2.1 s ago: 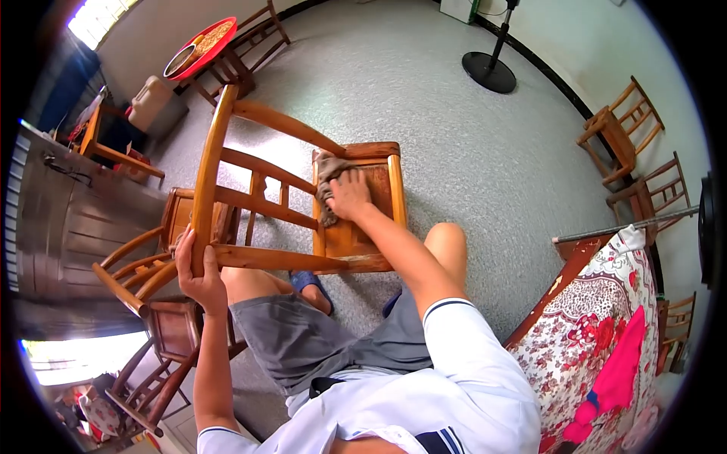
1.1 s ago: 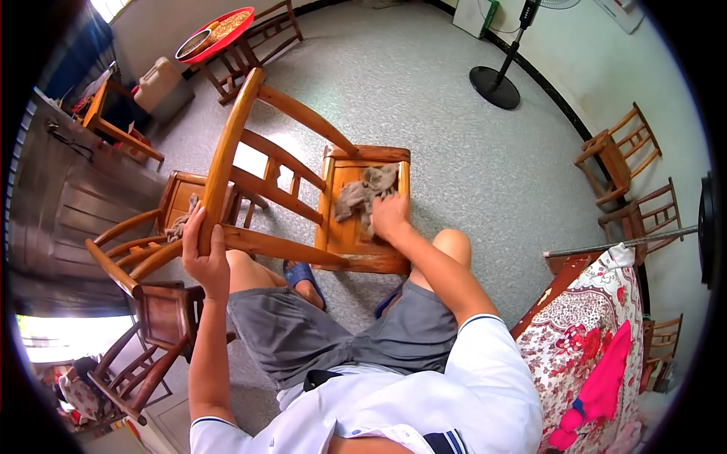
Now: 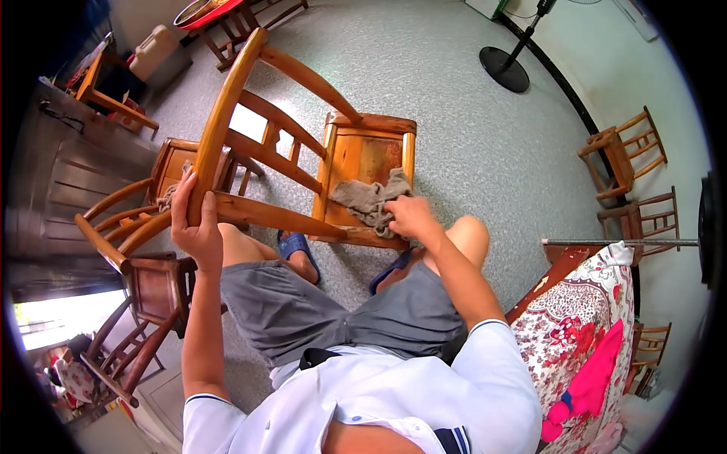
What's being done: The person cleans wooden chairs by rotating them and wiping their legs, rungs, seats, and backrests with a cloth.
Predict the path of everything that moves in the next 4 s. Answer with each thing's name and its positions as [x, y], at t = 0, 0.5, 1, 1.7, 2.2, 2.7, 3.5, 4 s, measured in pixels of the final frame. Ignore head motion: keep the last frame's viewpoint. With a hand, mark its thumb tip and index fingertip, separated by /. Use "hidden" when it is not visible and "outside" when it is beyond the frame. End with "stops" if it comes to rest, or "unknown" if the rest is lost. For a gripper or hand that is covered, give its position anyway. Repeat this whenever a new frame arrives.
honey-colored wooden chair: [324, 171] [325, 171] [321, 171] [316, 174] [316, 176] [310, 176] [316, 169] hidden
gray-brown cleaning cloth: [373, 200] [342, 199] [358, 208] [374, 216] [298, 252] [409, 222] [401, 143] [347, 124]
right hand: [394, 220]/[390, 210] [360, 225]/[350, 210] [344, 252]/[347, 229] [378, 257]/[386, 240] [309, 249]/[304, 240] [432, 221]/[421, 212] [411, 153]/[420, 138] [370, 120]/[364, 109]

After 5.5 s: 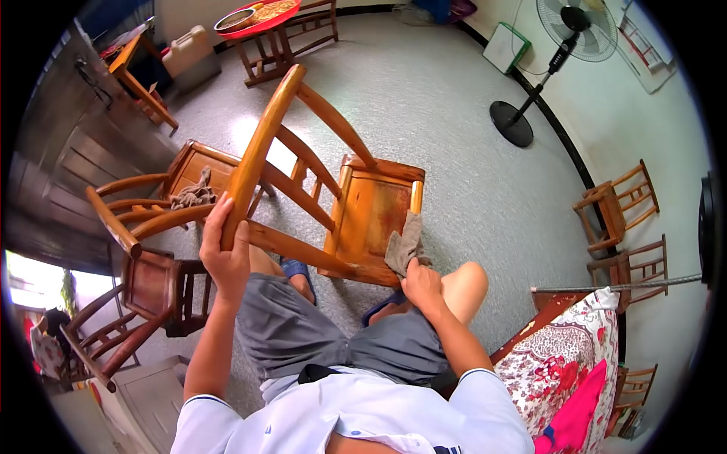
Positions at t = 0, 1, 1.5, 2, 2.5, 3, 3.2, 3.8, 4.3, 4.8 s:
honey-colored wooden chair: [337, 209] [316, 219] [315, 222] [319, 218] [326, 219] [338, 223] [335, 234] [334, 231] [333, 228] [327, 229]
gray-brown cleaning cloth: [406, 245] [313, 271] [291, 263] [242, 239] [343, 272] [301, 223] [244, 208] [294, 224] [324, 242] [257, 178]
left hand: [240, 223]/[230, 201] [220, 251]/[231, 221] [188, 250]/[229, 213] [218, 250]/[231, 224] [233, 235]/[229, 207] [255, 250]/[245, 200] [252, 278]/[233, 230] [263, 282]/[240, 231] [265, 283]/[246, 232] [263, 284]/[244, 236]
right hand: [405, 277]/[414, 268] [309, 289]/[314, 261] [279, 291]/[283, 257] [254, 257]/[259, 236] [363, 268]/[361, 256] [327, 194]/[314, 189] [244, 224]/[235, 205] [308, 237]/[302, 222] [327, 234]/[322, 223] [268, 189]/[261, 172]

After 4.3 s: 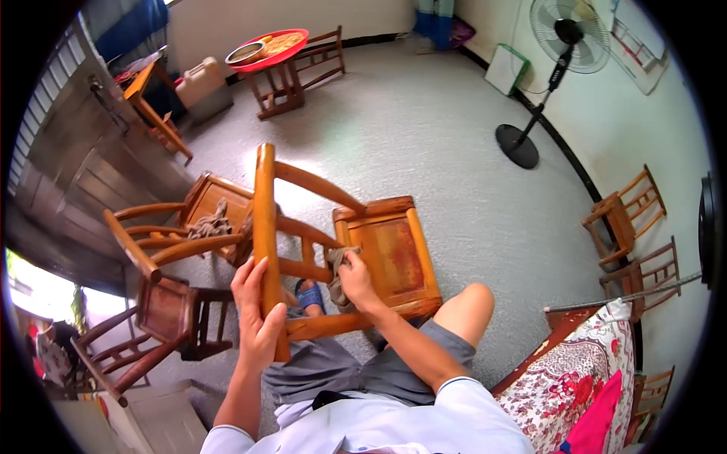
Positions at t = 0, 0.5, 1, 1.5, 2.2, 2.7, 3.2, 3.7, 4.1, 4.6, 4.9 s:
honey-colored wooden chair: [346, 259] [341, 260] [337, 260] [348, 262] [343, 256] [343, 261] [343, 267] [329, 268] [346, 231] [424, 223] [405, 218]
gray-brown cleaning cloth: [338, 272] [274, 212] [346, 252] [325, 186] [347, 220] [364, 282] [236, 314] [206, 316] [256, 319] [337, 305] [448, 245]
left hand: [283, 309]/[265, 262] [282, 311]/[263, 266] [281, 311]/[265, 266] [281, 311]/[266, 263] [279, 306]/[267, 261] [277, 305]/[265, 259] [226, 337]/[230, 294] [197, 315]/[195, 288] [236, 318]/[242, 299] [317, 301]/[328, 274] [444, 285]/[427, 242]
right hand: [341, 265]/[336, 255] [285, 222]/[278, 207] [356, 262]/[355, 256] [338, 171]/[323, 160] [367, 215]/[360, 198] [370, 289]/[359, 276] [269, 352]/[243, 316] [258, 366]/[272, 357] [368, 268]/[381, 279] [555, 199]/[514, 216] [509, 197]/[477, 218]

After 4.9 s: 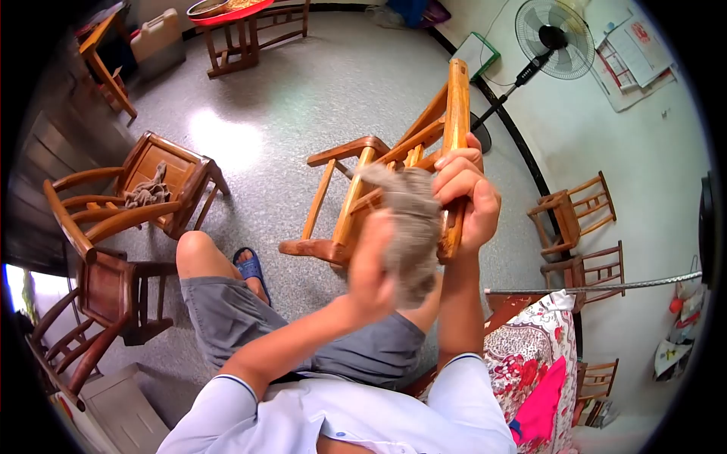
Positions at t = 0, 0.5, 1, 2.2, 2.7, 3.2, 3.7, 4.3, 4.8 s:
honey-colored wooden chair: [369, 195] [363, 203] [376, 219] [394, 247] [395, 248] [381, 258] [380, 253] [360, 252] [336, 253]
gray-brown cleaning cloth: [410, 227] [374, 276] [419, 321] [463, 215] [374, 204] [411, 141] [402, 175] [372, 159] [318, 170]
left hand: [403, 270]/[388, 222] [387, 284]/[388, 270] [415, 325]/[426, 298] [478, 253]/[479, 200] [380, 212]/[371, 193] [422, 168]/[421, 150] [394, 181]/[399, 164] [372, 171]/[374, 160] [295, 152]/[294, 150]
right hand: [489, 187]/[447, 203] [523, 242]/[482, 264] [525, 309]/[480, 323] [485, 391]/[445, 388] [470, 405]/[428, 403] [440, 429]/[409, 417] [443, 427]/[402, 416] [432, 433]/[399, 423] [425, 437]/[392, 429]

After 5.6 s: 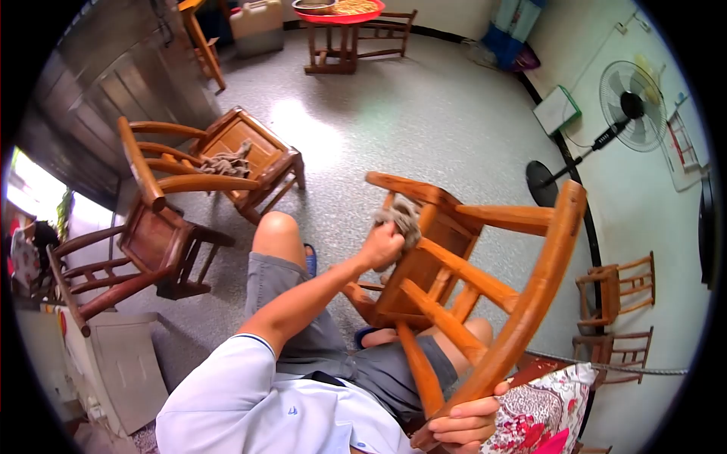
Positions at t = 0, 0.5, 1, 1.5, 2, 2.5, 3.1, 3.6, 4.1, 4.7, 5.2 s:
honey-colored wooden chair: [429, 272] [457, 270] [451, 268] [462, 260] [446, 242] [398, 222] [284, 223] [236, 228] [280, 238] [274, 237] [278, 230]
gray-brown cleaning cloth: [401, 225] [383, 290] [351, 279] [403, 331] [414, 380] [394, 335] [328, 318] [292, 284] [403, 271] [376, 243] [358, 244]
left hand: [398, 235]/[402, 229] [381, 322]/[380, 311] [348, 279]/[350, 276] [399, 345]/[409, 342] [394, 399]/[407, 395] [386, 373]/[401, 351] [334, 367]/[350, 326] [291, 297]/[283, 257] [298, 250]/[287, 223] stops
right hand: [479, 443]/[448, 437] [512, 416]/[471, 410] [526, 399]/[481, 393] [539, 371]/[503, 369] [530, 257]/[494, 260] [451, 138]/[429, 165] [241, 192]/[252, 212] [303, 323]/[296, 302] [411, 260]/[404, 246] [390, 258]/[390, 260] [367, 273]/[362, 269]

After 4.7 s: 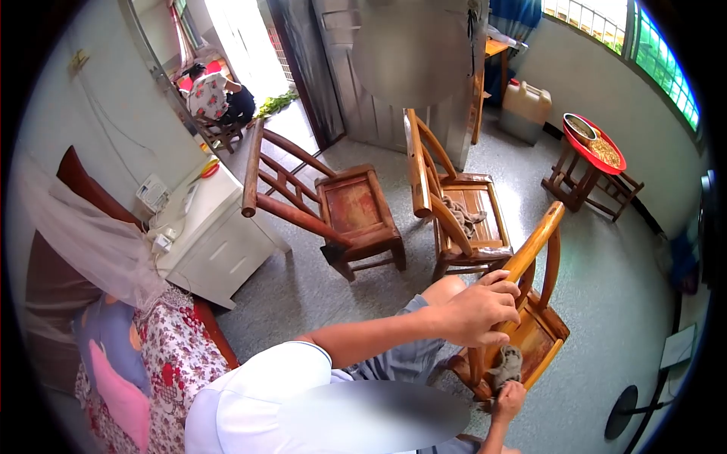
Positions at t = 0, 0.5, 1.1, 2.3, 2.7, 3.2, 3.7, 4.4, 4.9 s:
honey-colored wooden chair: [509, 326] [514, 323] [525, 331] [503, 318] [504, 317] [505, 318] [497, 317] [499, 319] [520, 331]
gray-brown cleaning cloth: [508, 367] [500, 358] [508, 374] [524, 331] [499, 338] [533, 359] [476, 405] [489, 412] [502, 399]
left hand: [504, 341]/[514, 324] [503, 338]/[515, 322] [504, 332]/[520, 307] [432, 266]/[452, 225] [430, 262]/[452, 223] [434, 268]/[454, 229] [427, 255]/[448, 220] [430, 259]/[450, 223] [466, 282]/[484, 240]
right hand: [507, 384]/[504, 385] [486, 382]/[485, 377] [487, 399]/[491, 394] [514, 350]/[521, 342] [494, 361]/[496, 355] [515, 383]/[527, 378] [494, 399]/[500, 397] [503, 411]/[505, 404] [511, 393]/[524, 392]

